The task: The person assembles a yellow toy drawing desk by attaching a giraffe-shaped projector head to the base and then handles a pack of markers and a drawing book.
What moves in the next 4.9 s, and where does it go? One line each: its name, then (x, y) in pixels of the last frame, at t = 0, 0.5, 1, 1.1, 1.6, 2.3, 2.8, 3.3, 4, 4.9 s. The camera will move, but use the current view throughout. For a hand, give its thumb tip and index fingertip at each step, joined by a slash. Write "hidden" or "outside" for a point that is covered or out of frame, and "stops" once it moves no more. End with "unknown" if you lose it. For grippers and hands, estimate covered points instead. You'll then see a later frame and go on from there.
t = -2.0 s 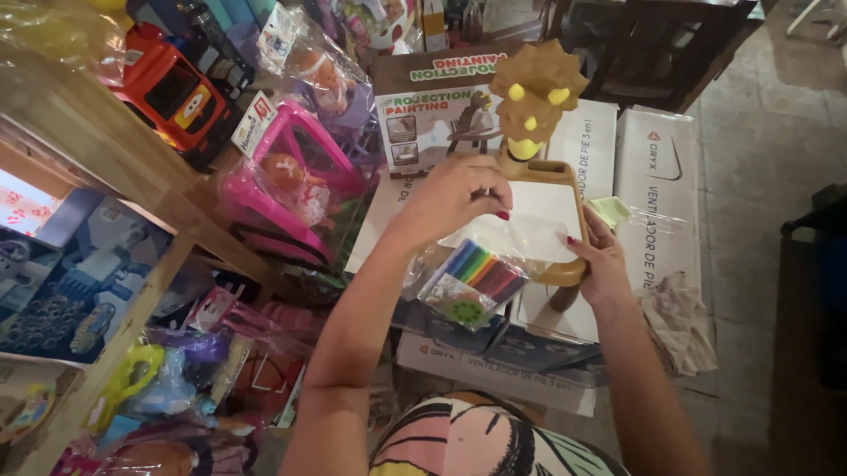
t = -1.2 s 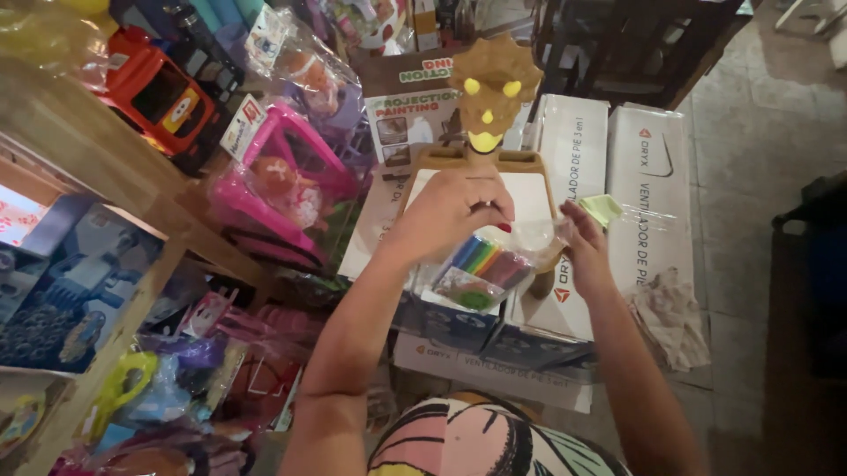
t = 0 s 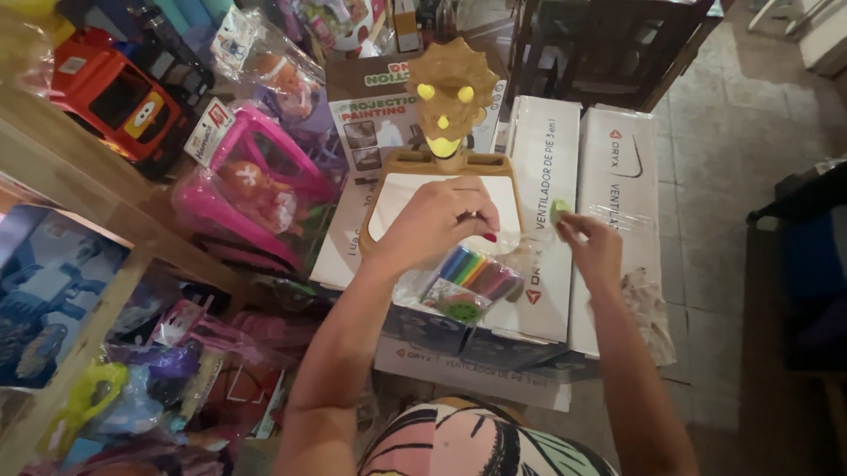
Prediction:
clear plastic bag of colored markers: (474, 278) (466, 280) (456, 287) (452, 287) (450, 277) (448, 275) (493, 259) (483, 265) (474, 270) (484, 269)
small light green cloth: (561, 213) (558, 193) (470, 268) (456, 272) (408, 301) (412, 301) (461, 285) (445, 296) (438, 294) (447, 291)
left hand: (495, 229)/(491, 232) (496, 233)/(490, 233) (490, 236)/(484, 238) (490, 238)/(483, 240) (472, 233)/(469, 236) (453, 220)/(450, 222) (418, 237)/(376, 172) (415, 226)/(399, 232) (414, 252)/(426, 222) (420, 225)/(424, 230)
right hand: (556, 224)/(563, 215) (574, 194)/(584, 177) (479, 244)/(476, 243) (471, 251)/(468, 250) (477, 227)/(470, 236) (508, 249)/(502, 252) (558, 228)/(539, 231) (557, 232)/(567, 243) (522, 276)/(528, 241) (534, 249)/(527, 254)

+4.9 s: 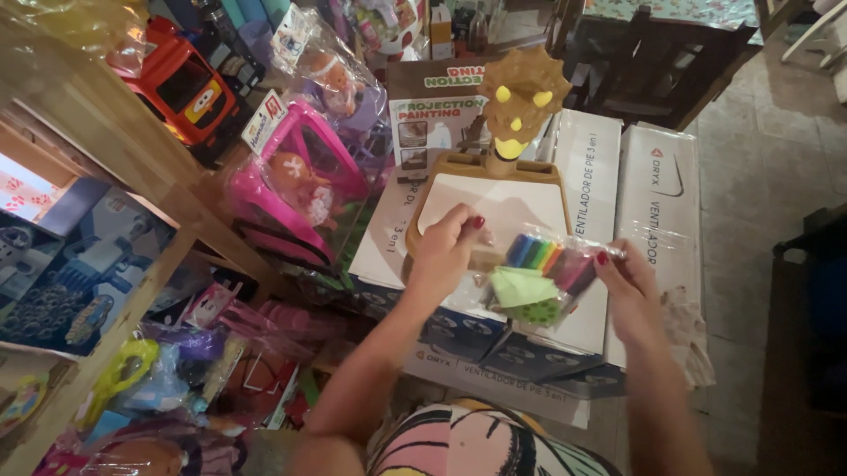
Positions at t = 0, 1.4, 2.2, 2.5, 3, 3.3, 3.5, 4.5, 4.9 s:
clear plastic bag of colored markers: (545, 271) (555, 252) (579, 247) (580, 249) (573, 255) (561, 262) (552, 258) (636, 282) (611, 306)
small light green cloth: (523, 287) (535, 264) (552, 253) (558, 261) (549, 265) (540, 275) (534, 270) (611, 287) (594, 310)
left hand: (487, 223)/(489, 229) (462, 211)/(432, 186) (524, 263)/(506, 212) (564, 285)/(538, 205) (563, 293)/(523, 186) (531, 289)/(532, 207) (522, 277)/(519, 202) (588, 287)/(589, 261) (576, 322)/(570, 290)
right hand: (595, 256)/(587, 260) (603, 255)/(594, 253) (639, 258)/(631, 255) (638, 262)/(638, 252) (635, 247)/(630, 241) (614, 251)/(621, 237) (608, 256)/(611, 241) (622, 328)/(646, 291) (609, 331)/(636, 311)

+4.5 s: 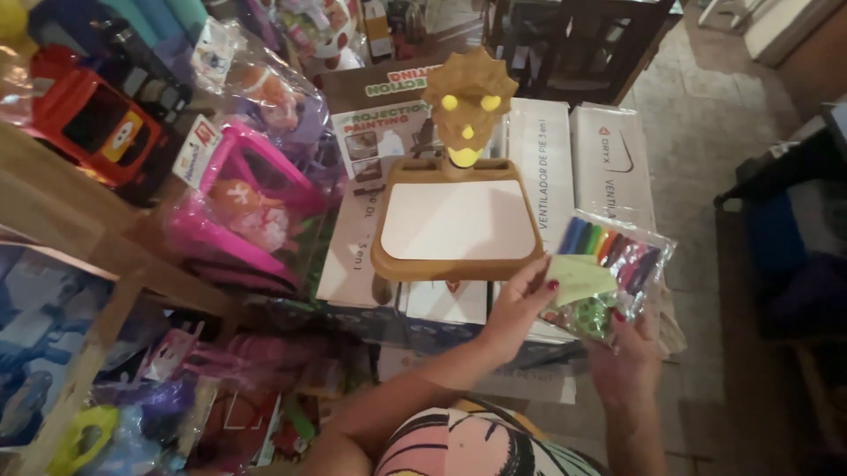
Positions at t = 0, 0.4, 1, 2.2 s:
clear plastic bag of colored markers: (603, 274) (581, 293) (569, 288) (569, 288)
small light green cloth: (580, 279) (566, 297) (560, 292) hidden
left hand: (558, 282)/(554, 254) (550, 313)/(540, 281) (549, 319)/(543, 288) (452, 270)/(426, 229)
right hand: (596, 318)/(613, 278) (583, 316)/(604, 292) (580, 310)/(598, 296) (503, 236)/(518, 204)

